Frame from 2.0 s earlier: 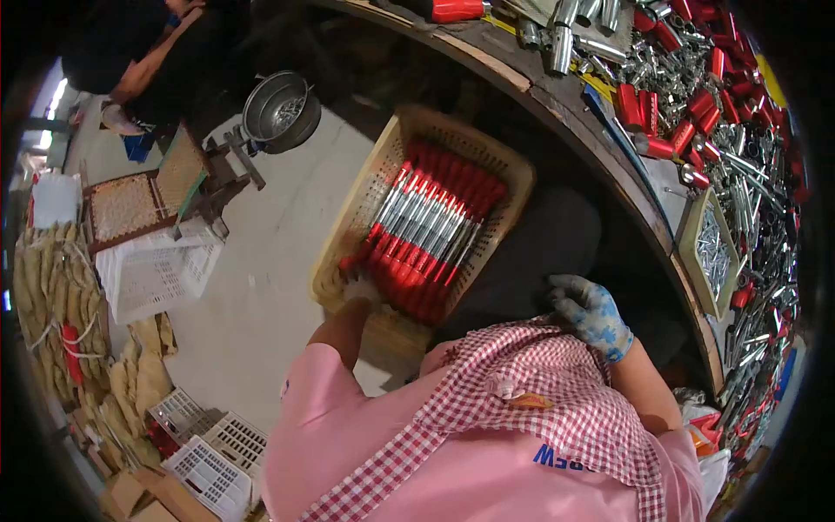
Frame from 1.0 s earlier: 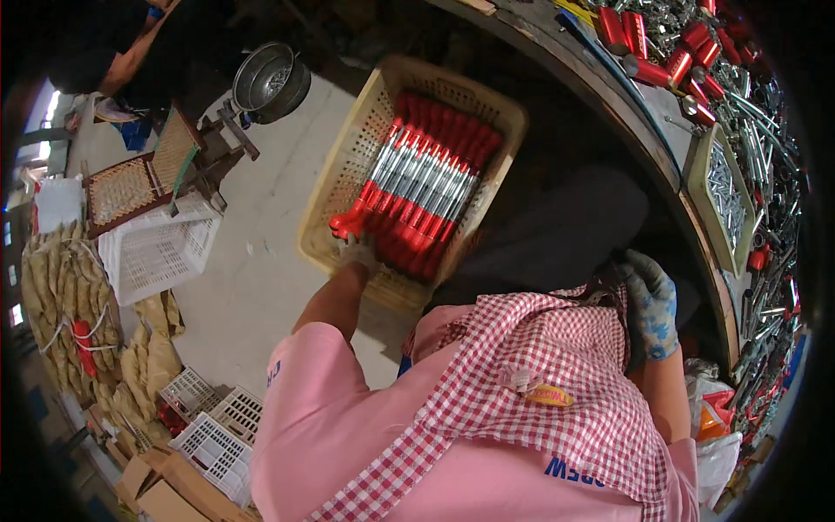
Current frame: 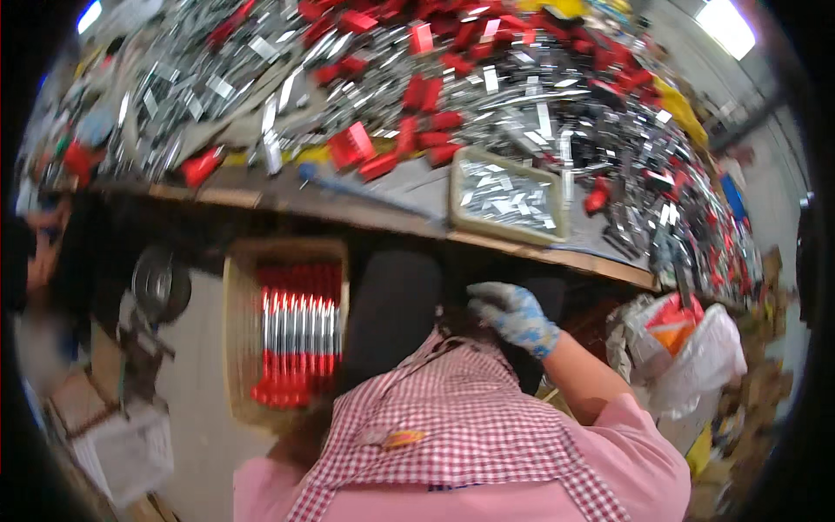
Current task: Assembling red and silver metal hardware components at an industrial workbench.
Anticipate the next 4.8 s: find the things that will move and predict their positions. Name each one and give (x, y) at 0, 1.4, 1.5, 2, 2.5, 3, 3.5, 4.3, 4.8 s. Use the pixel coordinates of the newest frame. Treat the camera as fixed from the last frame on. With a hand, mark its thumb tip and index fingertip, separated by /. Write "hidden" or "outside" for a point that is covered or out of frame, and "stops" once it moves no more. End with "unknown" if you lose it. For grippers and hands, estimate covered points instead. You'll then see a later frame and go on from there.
silver inner tube: hidden (628, 226) (619, 226) (601, 203) (566, 184) (570, 187) (568, 192) (539, 264) (600, 260)
short silver connector: hidden (278, 151) (272, 148) (321, 165) (439, 193) (435, 190) (431, 189) (485, 212) (600, 256)
left hand: (338, 398)/(337, 383) (301, 155)/(276, 154) (290, 152)/(264, 158) (339, 159)/(322, 158) (450, 201)/(439, 180) (448, 197)/(437, 178) (441, 192)/(428, 174) (520, 230)/(509, 211) (572, 298)/(562, 265)
right hand: (481, 310)/(474, 292) (633, 234)/(639, 225) (622, 234)/(628, 223) (600, 206)/(596, 199) (563, 207)/(564, 196) (564, 212)/(563, 205) (569, 210)/(570, 198) (535, 282)/(529, 260) (583, 271)/(590, 233)

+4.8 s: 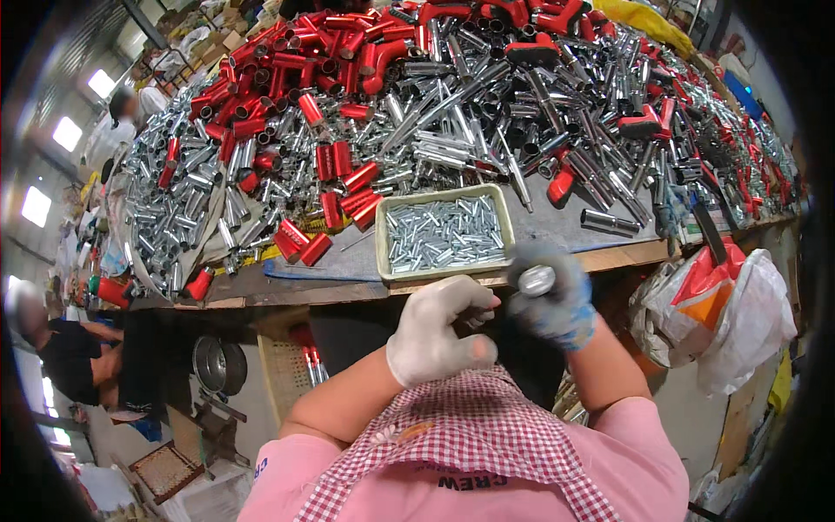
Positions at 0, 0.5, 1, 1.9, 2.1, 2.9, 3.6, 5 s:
silver inner tube: (536, 283) (568, 168) (521, 227) (489, 202) (485, 213) (472, 179) (480, 167) (521, 214)
short silver connector: (535, 278) (555, 133) (491, 206) (461, 184) (454, 200) (467, 140) (478, 133) hidden
thin metal rod: hidden hidden hidden (335, 180) (347, 209) (410, 205) (434, 200) (427, 238)
left hand: (496, 342)/(483, 305) (437, 193)/(416, 176) (440, 150)/(421, 158) (337, 158)/(348, 181) (344, 187)/(351, 216) (395, 190)/(405, 206) (415, 205)/(407, 182) (430, 255)/(429, 238)
right hand: (513, 304)/(518, 253) (563, 189)/(558, 176) (535, 255)/(531, 223) (496, 223)/(496, 198) (495, 229)/(496, 205) (465, 171)/(451, 178) (470, 173)/(463, 180) (513, 231)/(514, 217)

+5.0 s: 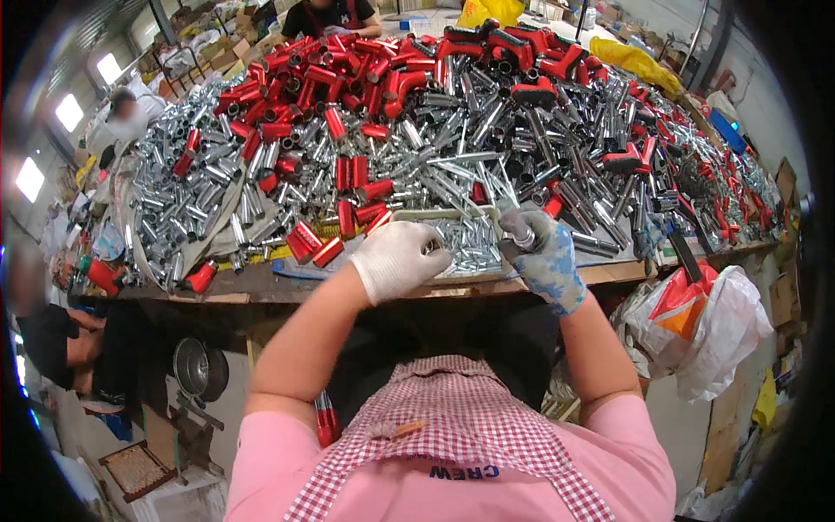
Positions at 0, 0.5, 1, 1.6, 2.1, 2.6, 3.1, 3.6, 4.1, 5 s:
silver inner tube: (515, 227) (493, 217) (484, 272) (497, 314) (626, 290) (589, 299) (487, 313) hidden hidden hidden
short silver connector: hidden (475, 196) (451, 265) hidden hidden hidden hidden hidden hidden hidden
thin metal rod: (433, 245) (383, 222) (383, 282) (461, 302) hidden hidden hidden hidden hidden hidden
dark chrome slotted tube: (594, 244) (594, 244) (594, 244) (594, 244) (607, 235) (548, 231) (400, 298) (449, 341) (478, 315) (453, 323)
left hand: (436, 260)/(435, 246) (379, 218)/(387, 211) (382, 283)/(382, 268) (480, 319)/(483, 308) (593, 248)/(590, 238) (537, 219)/(530, 193) (379, 306)/(370, 277) (444, 352)/(442, 336) (419, 256)/(412, 251) (435, 311)/(434, 304)
right hand: (508, 242)/(510, 229) (495, 245)/(500, 229) (505, 293)/(491, 263) (497, 333)/(493, 293) (625, 307)/(629, 292) (592, 317)/(592, 305) (497, 334)/(498, 306) (460, 364)/(458, 316) (488, 334)/(491, 309) (460, 343)/(461, 306)

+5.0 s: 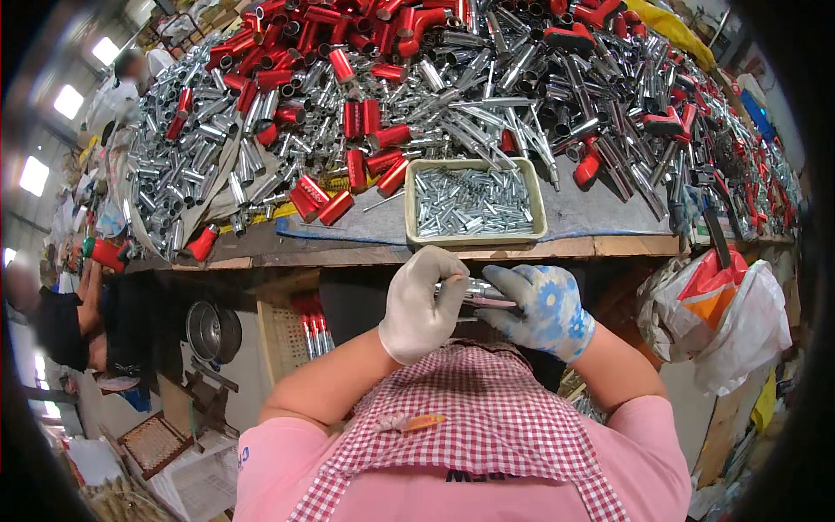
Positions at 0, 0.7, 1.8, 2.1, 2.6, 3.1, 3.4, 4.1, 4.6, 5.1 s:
dark chrome slotted tube: (480, 292) (476, 296) (447, 312) (440, 312) (309, 256) (183, 233) (273, 260) (390, 289) (405, 296) hidden
red printed sleeve: (314, 193) (314, 193) (314, 193) (314, 193) (318, 181) (305, 197) (296, 209) (328, 244) (377, 243) (423, 277)
left hand: (460, 278)/(459, 271) (455, 293)/(451, 288) (424, 330)/(416, 299) (420, 320)/(434, 294) (327, 185)/(312, 171) (302, 170)/(301, 175) (268, 200)/(290, 195) (301, 221)/(320, 192) (388, 267)/(402, 250) (443, 311)/(432, 306)
right hand: (486, 315)/(490, 273) (489, 313)/(485, 271) (471, 325)/(460, 281) (461, 340)/(446, 299) (460, 302)/(440, 235) (428, 317)/(389, 255) (414, 348)/(345, 299) (421, 325)/(404, 292) (407, 314)/(395, 282) (475, 182)/(480, 175)

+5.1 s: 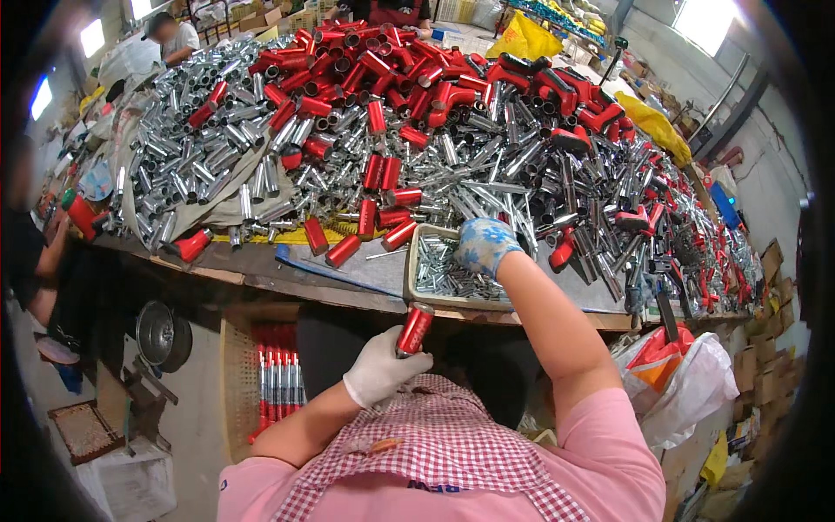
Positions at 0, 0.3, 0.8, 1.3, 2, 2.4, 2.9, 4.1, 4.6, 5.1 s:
dark chrome slotted tube: hidden hidden hidden hidden (361, 329) (365, 402) hidden (343, 301) (324, 323) (307, 341)
red printed sleeve: (415, 329) (409, 323) (454, 330) (447, 309) (449, 339) (449, 392) (452, 333) (439, 343) (433, 369) (393, 366)
red and black pistol-grip handle: (631, 219) (631, 219) (631, 219) (639, 218) (538, 339) (519, 366) (505, 350) (489, 375) (487, 349) (438, 374)
left hand: (432, 360)/(419, 356) (421, 347)/(401, 333) (451, 347)/(447, 324) (455, 328)/(443, 313) (432, 345)/(428, 331) (424, 426)/(416, 414) (414, 321)/(417, 306) (408, 337)/(404, 329) (401, 380)/(391, 372) (371, 366)/(366, 359)
right hand: (467, 253)/(470, 248) (494, 235)/(488, 218) (491, 332)/(484, 298) (630, 209)/(658, 228) (537, 362)/(523, 330) (507, 388)/(492, 390) (492, 365)/(479, 336) (478, 375)/(463, 350) (482, 365)/(461, 344) (439, 387)/(414, 363)

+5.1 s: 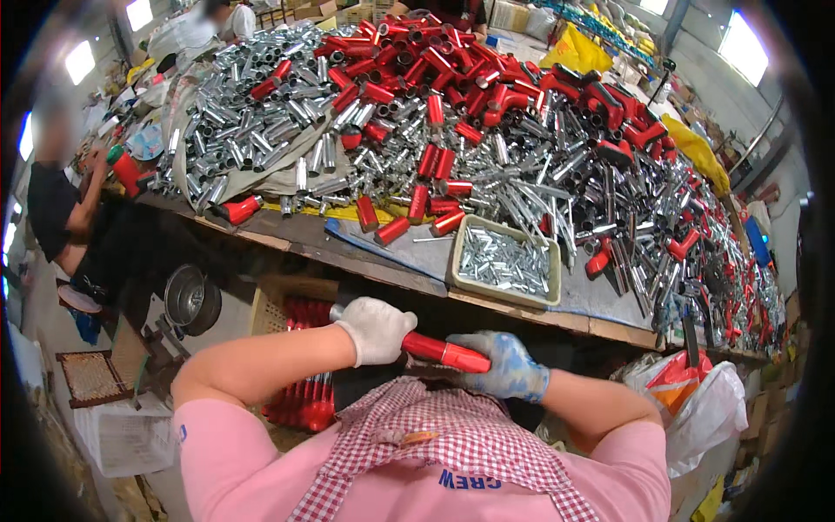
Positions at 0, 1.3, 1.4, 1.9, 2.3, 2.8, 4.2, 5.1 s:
dark chrome slotted tube: (342, 313) (397, 325) (400, 324) hidden hidden hidden (457, 310) (458, 310)
red and black pistol-grip handle: (467, 360) (371, 377) (373, 377) (386, 383) hidden hidden (405, 376) (418, 369)
silver nozzle tip: hidden hidden hidden hidden hidden (498, 326) (470, 297) (474, 297)
chrome outer sleeve: hidden hidden hidden hidden hidden hidden (544, 306) (516, 314)
left hand: (401, 345)/(397, 338) (399, 316)/(414, 309) (401, 316)/(414, 309) (446, 339)/(451, 324) (476, 341)/(486, 341) (496, 342)/(498, 328) (471, 321)/(466, 306) (482, 330)/(484, 319)
right hand: (466, 373)/(445, 346) (408, 196)/(399, 187) (410, 196)/(401, 186) (461, 340)/(444, 328) (485, 353)/(474, 328) (561, 291)/(562, 269) (557, 284)/(544, 290) (526, 295)/(507, 304)

